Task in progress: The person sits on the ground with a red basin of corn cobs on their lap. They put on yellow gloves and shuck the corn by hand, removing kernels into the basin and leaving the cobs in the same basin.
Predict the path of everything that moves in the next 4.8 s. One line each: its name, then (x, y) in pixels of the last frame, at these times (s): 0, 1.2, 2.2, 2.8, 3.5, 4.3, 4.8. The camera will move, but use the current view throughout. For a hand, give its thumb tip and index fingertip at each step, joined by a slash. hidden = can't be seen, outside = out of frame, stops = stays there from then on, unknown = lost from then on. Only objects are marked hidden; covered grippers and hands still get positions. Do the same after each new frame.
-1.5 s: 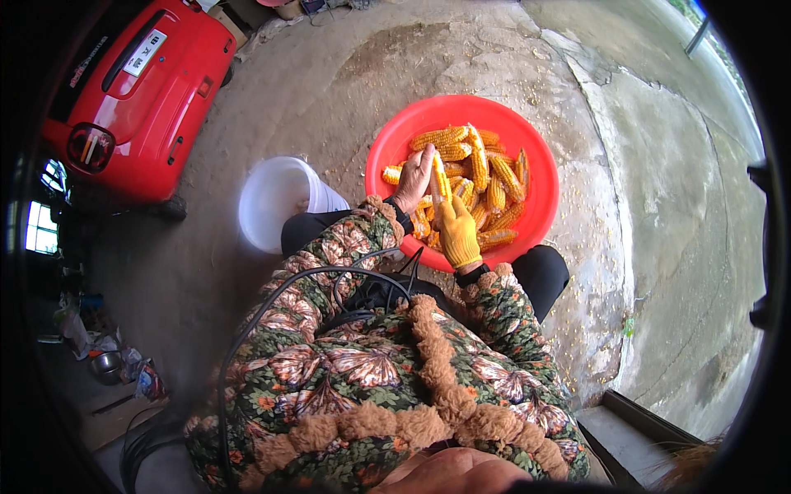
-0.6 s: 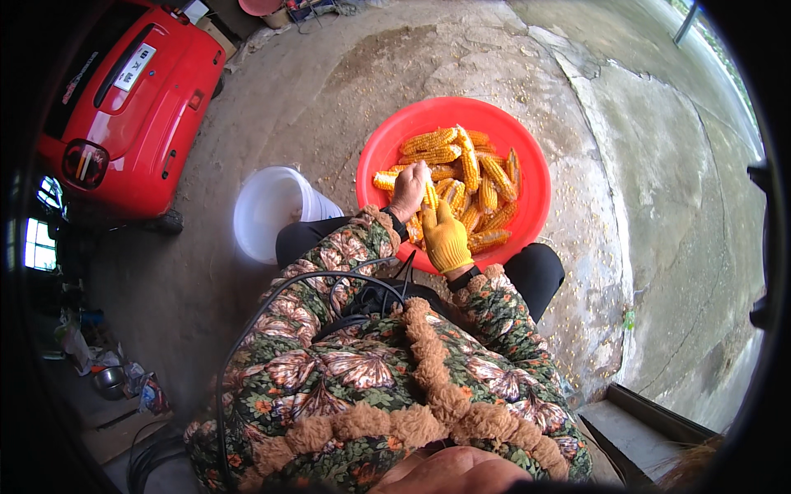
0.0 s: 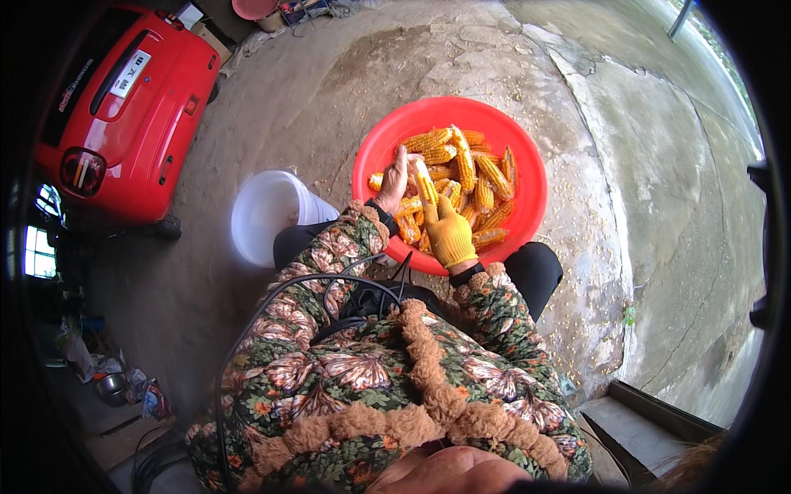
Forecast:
partly shelled corn cob: (425, 186) (422, 190) (425, 177) (426, 176) (423, 190) (427, 182) (442, 193)
left hand: (405, 151)/(422, 164) (412, 160)/(417, 168) (407, 159)/(415, 167) (407, 155)/(415, 165) (409, 164)/(415, 164) (412, 160)/(424, 169) (432, 178)/(441, 191)
right hand: (425, 211)/(432, 203) (429, 207)/(437, 199) (437, 201)/(447, 187) (438, 200)/(448, 188) (425, 201)/(435, 196) (429, 198)/(440, 188) (449, 186)/(450, 179)

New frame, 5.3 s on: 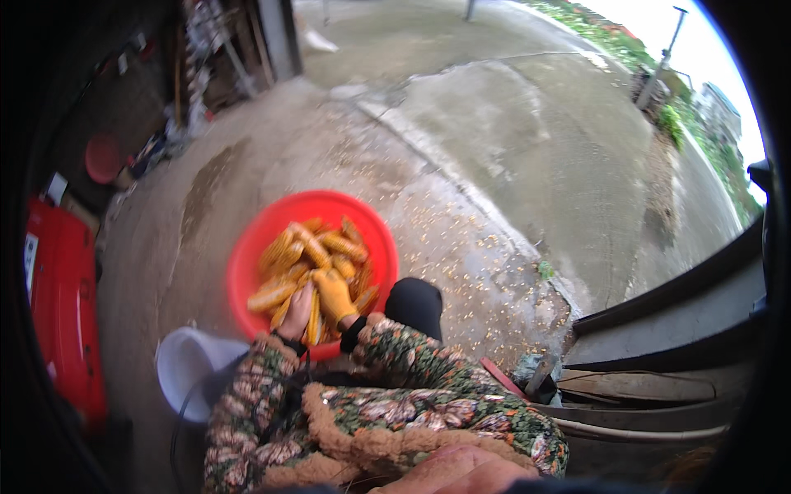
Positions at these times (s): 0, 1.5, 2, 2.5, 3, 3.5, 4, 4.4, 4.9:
partly shelled corn cob: (313, 296) (327, 303) (328, 297) (318, 283) (315, 278) (311, 277) (308, 270) (306, 279) (301, 275)
left hand: (306, 282)/(317, 284) (319, 283)/(336, 295) (318, 287)/(331, 296) (312, 290)/(309, 292) (302, 286)/(309, 289) (300, 285)/(300, 283) (298, 284)/(300, 282) (296, 288)/(297, 282) (288, 282)/(298, 274)
right hand: (315, 281)/(313, 275) (338, 262)/(331, 262) (341, 258)/(335, 258) (311, 273)/(314, 271) (316, 276)/(316, 269) (303, 279)/(305, 283) (307, 284)/(312, 284) (302, 281)/(301, 296) (307, 280)/(309, 294)

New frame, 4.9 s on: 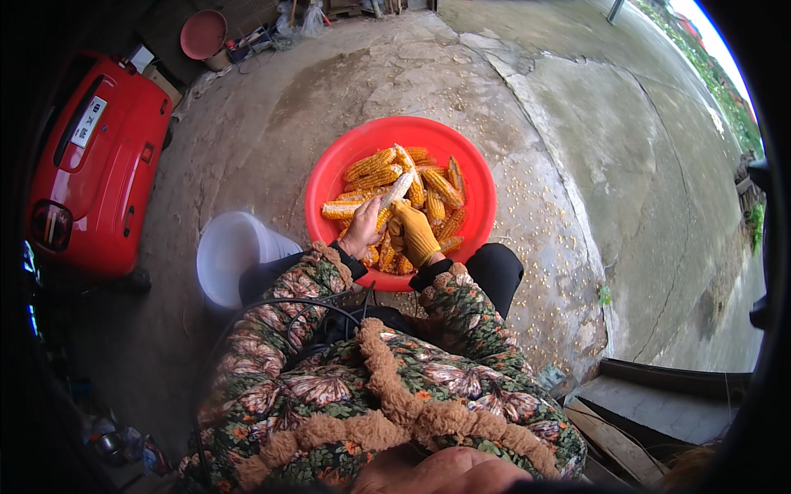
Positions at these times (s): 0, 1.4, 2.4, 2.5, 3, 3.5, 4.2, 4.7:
partly shelled corn cob: (392, 198) (397, 213) (409, 216) (408, 217) (405, 220) (410, 215) (412, 210) (415, 216)
left hand: (375, 199)/(388, 196) (379, 200)/(394, 208) (396, 214)/(400, 237) (397, 216)/(401, 237) (392, 213)/(401, 233) (398, 215)/(396, 227) (387, 214)/(392, 225) (397, 218)/(397, 235)
right hand: (398, 205)/(393, 219) (398, 201)/(397, 218) (408, 199)/(400, 211) (406, 200)/(400, 212) (405, 201)/(399, 213) (405, 200)/(402, 208) (416, 194)/(408, 206) (419, 197)/(409, 207)

